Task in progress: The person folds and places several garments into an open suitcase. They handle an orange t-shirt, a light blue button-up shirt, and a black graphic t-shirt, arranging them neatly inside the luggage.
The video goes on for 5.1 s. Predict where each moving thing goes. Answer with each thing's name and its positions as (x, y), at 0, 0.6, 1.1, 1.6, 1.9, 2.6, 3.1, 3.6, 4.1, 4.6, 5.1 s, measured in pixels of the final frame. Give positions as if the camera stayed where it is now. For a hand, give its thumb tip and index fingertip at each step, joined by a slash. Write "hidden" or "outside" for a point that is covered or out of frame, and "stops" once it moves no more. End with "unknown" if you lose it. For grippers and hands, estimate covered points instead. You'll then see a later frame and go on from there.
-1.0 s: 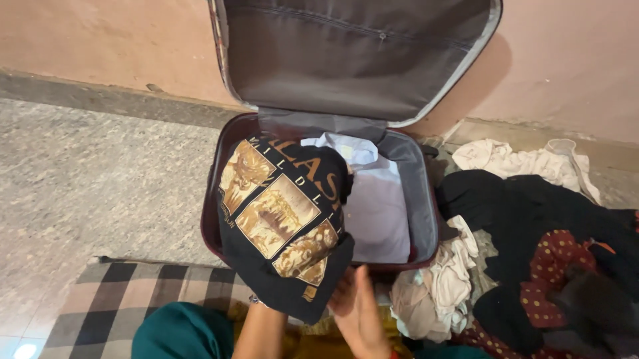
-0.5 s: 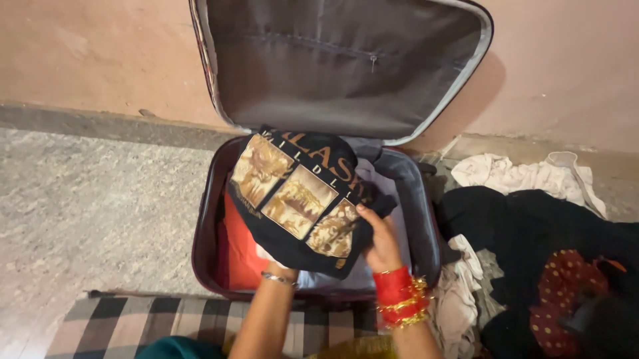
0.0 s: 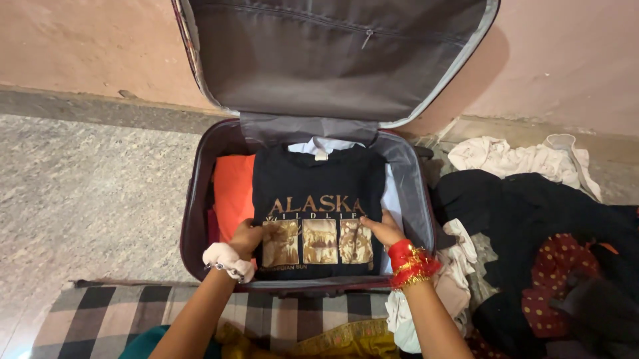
black Alaska graphic t-shirt: (318, 211) (312, 215) (314, 218) (313, 221) (315, 219) (313, 220) (313, 220) (308, 221) (307, 220) (311, 221) (312, 217)
left hand: (272, 224)/(269, 224) (261, 173)/(247, 172) (254, 164)/(250, 165) (259, 167)/(254, 170) (260, 168)/(255, 171) (256, 161)/(252, 161) (257, 163)/(257, 165) (273, 210)/(278, 205) (259, 222)/(264, 219) (268, 174)/(263, 171) (267, 170)/(261, 171)
right hand: (363, 217)/(372, 207) (368, 176)/(378, 182) (378, 170)/(382, 170) (372, 174)/(374, 180) (378, 166)/(379, 167) (374, 164)/(372, 163) (375, 166)/(372, 163) (354, 227)/(349, 221) (377, 238)/(367, 239) (355, 180)/(353, 181) (362, 170)/(365, 167)

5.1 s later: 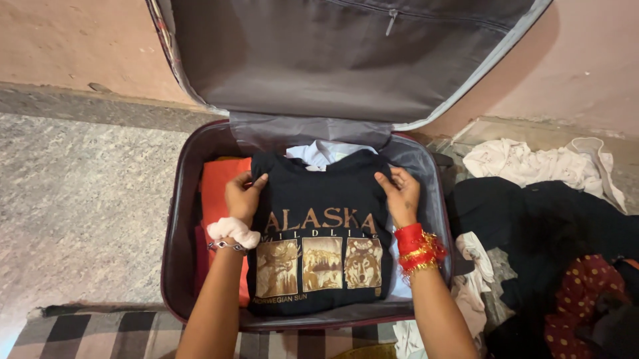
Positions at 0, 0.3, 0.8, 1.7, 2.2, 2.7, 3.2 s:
black Alaska graphic t-shirt: (319, 230) (319, 233) (323, 228) (326, 238) (292, 208) (293, 217) (284, 214)
left hand: (267, 176)/(260, 177) (271, 177)/(270, 178) (264, 184)/(264, 172) (188, 201)/(182, 187) (217, 157)/(206, 143) (253, 251)/(232, 254) (224, 233)/(221, 224)
right hand: (377, 177)/(380, 173) (363, 188)/(359, 186) (387, 183)/(389, 163) (503, 215)/(509, 211) (381, 154)/(385, 138) (350, 248)/(363, 249) (344, 259)/(344, 254)

